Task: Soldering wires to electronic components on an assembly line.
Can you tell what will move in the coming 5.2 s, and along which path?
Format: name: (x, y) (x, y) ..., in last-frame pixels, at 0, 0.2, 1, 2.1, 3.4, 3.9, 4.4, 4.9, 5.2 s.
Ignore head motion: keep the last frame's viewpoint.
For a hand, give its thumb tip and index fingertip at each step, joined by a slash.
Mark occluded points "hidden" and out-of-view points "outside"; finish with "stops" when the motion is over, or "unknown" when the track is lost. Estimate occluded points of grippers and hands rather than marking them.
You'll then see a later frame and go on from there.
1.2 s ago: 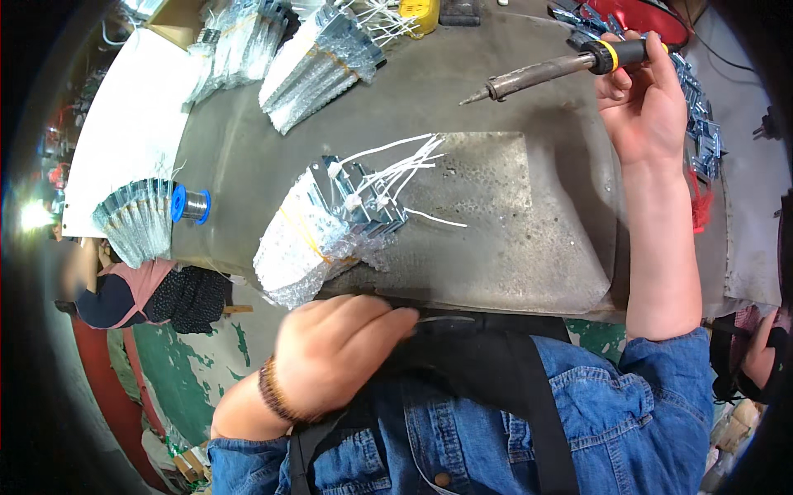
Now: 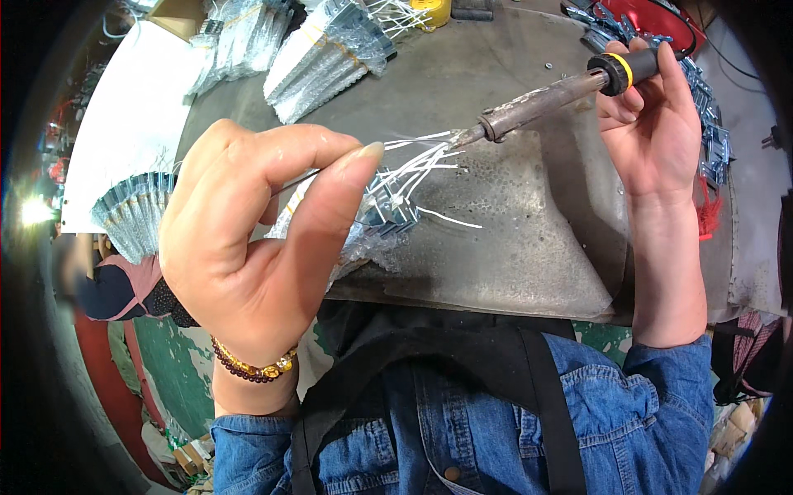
soldering iron with black and yellow handle: (577, 85) (578, 85) (566, 77) (562, 77) (546, 76) (546, 76) (563, 86) stops
thin silver solder wire: (389, 142) (393, 141) (400, 116) (397, 123) (401, 114) (399, 114) (336, 198) (401, 166) (395, 162)
left hand: (341, 161)/(332, 151) (351, 161)/(338, 149) (370, 114)/(370, 117) (366, 123)/(364, 121) (385, 108)/(377, 110) (380, 109)/(376, 113) (310, 212)/(304, 196) (366, 176)/(363, 168) (363, 171)/(356, 164)
right hand: (666, 55)/(633, 44) (666, 57)/(632, 43) (660, 48)/(638, 52) (650, 45)/(629, 50) (644, 42)/(625, 46) (644, 41)/(624, 46) (659, 43)/(634, 44) stops

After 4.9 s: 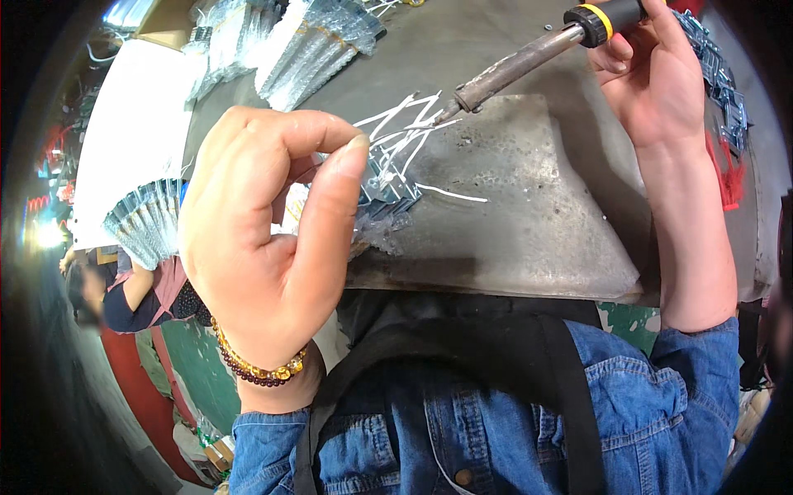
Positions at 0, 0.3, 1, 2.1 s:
thin silver solder wire: (377, 139) (370, 135) (382, 128) (405, 75)
left hand: (338, 154)/(334, 146) (336, 149)/(328, 143) (340, 141)/(339, 131) (391, 69)/(383, 46)

